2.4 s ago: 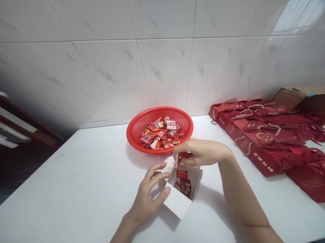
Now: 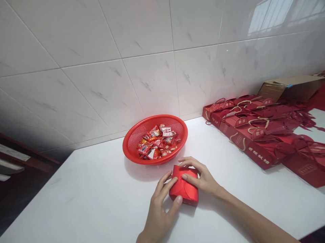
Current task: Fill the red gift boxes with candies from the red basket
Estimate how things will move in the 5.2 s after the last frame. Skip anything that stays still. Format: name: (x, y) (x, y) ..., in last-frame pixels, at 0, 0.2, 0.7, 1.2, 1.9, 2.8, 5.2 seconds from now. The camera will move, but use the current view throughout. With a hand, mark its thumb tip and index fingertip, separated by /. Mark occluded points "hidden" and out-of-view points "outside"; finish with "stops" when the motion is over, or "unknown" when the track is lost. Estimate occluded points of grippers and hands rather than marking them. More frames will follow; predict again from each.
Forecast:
red gift box with gold lettering: (184, 185) (184, 185) (179, 184) (172, 184) (172, 182) (312, 185) hidden
left hand: (178, 194)/(177, 178) (182, 199)/(178, 177) (179, 197)/(172, 175) (166, 187)/(166, 173) (167, 185)/(169, 172) (178, 190)/(177, 178) unknown
right hand: (183, 175)/(179, 168) (182, 174)/(178, 169) (183, 175)/(178, 166) (176, 190)/(173, 177) (171, 200)/(170, 178) (299, 184)/(309, 172) unknown

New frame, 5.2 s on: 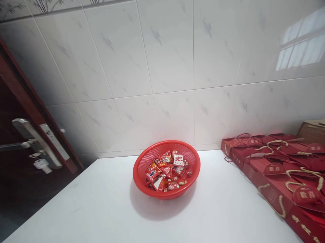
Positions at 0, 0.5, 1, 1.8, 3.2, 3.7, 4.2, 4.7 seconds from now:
red gift box with cord handle: hidden hidden (158, 221) (178, 241) (193, 241) (196, 240) (192, 234) (191, 229)

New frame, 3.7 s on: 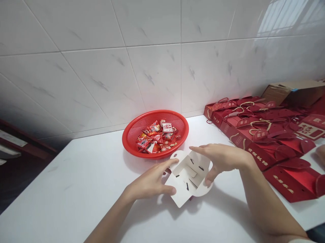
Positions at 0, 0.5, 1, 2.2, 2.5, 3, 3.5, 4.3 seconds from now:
red gift box with cord handle: (188, 178) (184, 175) (183, 172) (184, 170) stops
left hand: (175, 192)/(178, 161) (175, 191)/(175, 163) (179, 188)/(175, 171) (158, 144)/(159, 142) (161, 155)/(164, 144) (158, 150)/(163, 136) (158, 144)/(160, 139) (161, 129)/(162, 130)
right hand: (205, 185)/(188, 151) (201, 179)/(188, 142) (198, 172)/(190, 138) (177, 130)/(175, 129) (172, 130)/(171, 132) (168, 130)/(166, 130) (166, 127)/(164, 128) (166, 125)/(164, 119)

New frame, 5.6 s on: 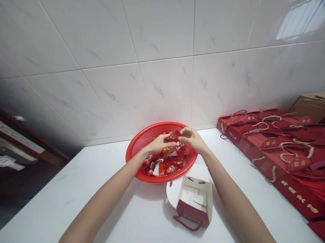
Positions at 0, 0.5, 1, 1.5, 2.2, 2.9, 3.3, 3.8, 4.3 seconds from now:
left hand: (178, 144)/(178, 142) (174, 139)/(173, 132) (169, 174)/(171, 167) (167, 156)/(172, 152) (172, 138)/(168, 137) (171, 162)/(168, 160) (172, 162)/(170, 160) (178, 142)/(173, 140) (170, 152)/(166, 152)
right hand: (178, 139)/(181, 135) (179, 138)/(178, 131) (180, 137)/(182, 133) (180, 137)/(182, 132) (179, 131)/(181, 131) (179, 130)/(181, 130) (181, 130)/(180, 129) (177, 134)/(178, 133) (178, 136)/(180, 131)

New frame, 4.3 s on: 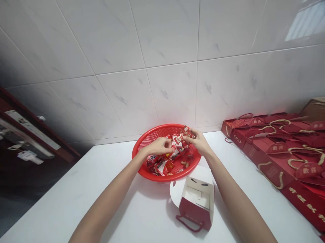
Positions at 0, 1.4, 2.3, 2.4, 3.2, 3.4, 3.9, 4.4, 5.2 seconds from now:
red gift box with cord handle: (197, 202) (197, 202) (197, 202) (197, 202) (197, 202) (197, 202) (197, 202) (198, 202) (199, 209)
bunch of red and white candy packets: (183, 137) (183, 137) (183, 136) (182, 136) (182, 137) (183, 136) (187, 137) (195, 169) (199, 198)
left hand: (174, 153)/(170, 153) (180, 166)/(178, 165) (165, 173)/(168, 177) (163, 174)/(166, 177) (173, 164)/(171, 165) (174, 151)/(174, 154) (180, 158)/(182, 159) (186, 207)/(187, 195) (187, 227)/(190, 196)
right hand: (182, 137)/(184, 133) (183, 135)/(185, 131) (183, 136)/(185, 132) (183, 136)/(185, 132) (182, 136)/(185, 133) (182, 136)/(185, 133) (186, 138)/(186, 133) (196, 175)/(193, 172) (201, 197)/(193, 196)

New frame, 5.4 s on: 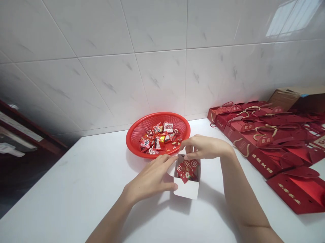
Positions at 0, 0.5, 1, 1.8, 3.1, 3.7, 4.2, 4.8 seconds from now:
left hand: (178, 185)/(180, 163) (179, 185)/(181, 162) (178, 185)/(179, 163) (179, 185)/(181, 158) (183, 172)/(184, 150) (192, 175)/(193, 172) (186, 175)/(190, 170) (183, 175)/(192, 171)
right hand: (186, 158)/(181, 157) (190, 154)/(183, 155) (193, 165)/(187, 159) (196, 162)/(196, 160) (213, 177)/(205, 168) (196, 172)/(196, 161) (200, 162)/(194, 164) (196, 167)/(193, 165)

